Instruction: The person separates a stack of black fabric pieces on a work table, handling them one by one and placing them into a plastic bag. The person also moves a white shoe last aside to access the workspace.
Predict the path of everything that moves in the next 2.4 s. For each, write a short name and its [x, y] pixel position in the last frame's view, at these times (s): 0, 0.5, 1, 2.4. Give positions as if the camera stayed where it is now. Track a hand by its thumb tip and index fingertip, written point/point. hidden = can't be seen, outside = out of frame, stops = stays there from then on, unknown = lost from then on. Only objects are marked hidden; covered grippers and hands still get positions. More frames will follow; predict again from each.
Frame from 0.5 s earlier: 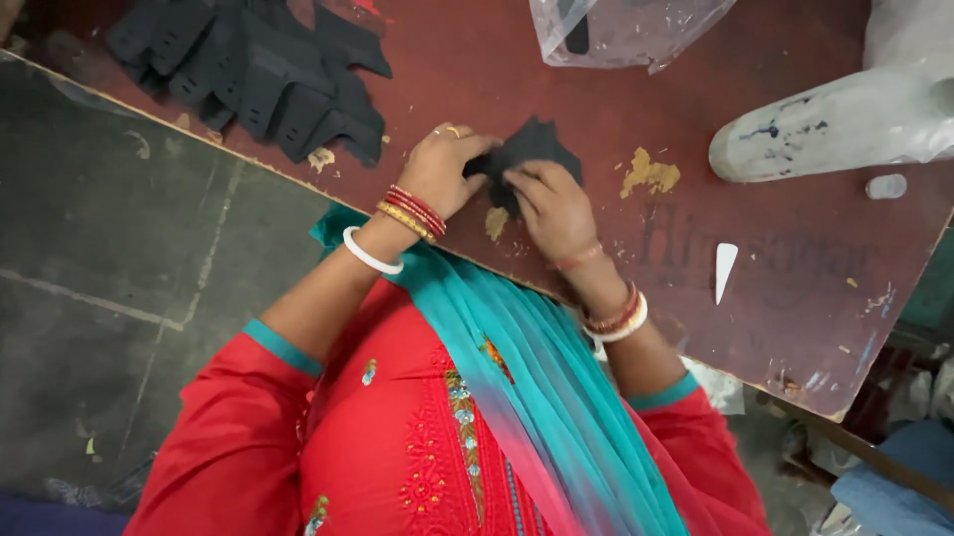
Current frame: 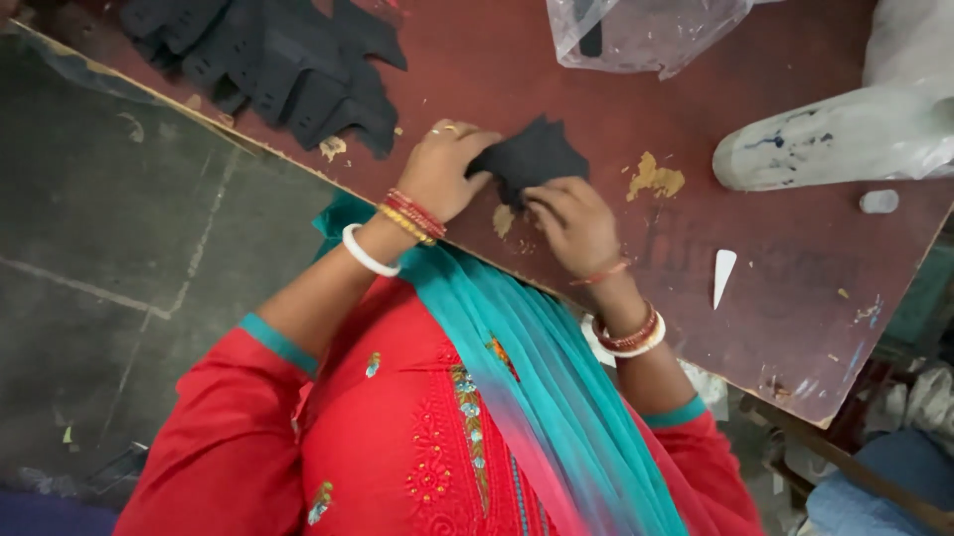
small stack of black fabric pieces: [531, 159] [522, 158] [528, 160] [562, 157]
translucent white plastic bottle: [835, 138] [835, 138] [835, 138] [863, 145]
left hand: [483, 175]/[495, 136] [497, 174]/[489, 150] [500, 176]/[487, 158] [861, 197]/outside
right hand: [535, 208]/[530, 192] [530, 172]/[527, 156] [533, 195]/[528, 179] outside

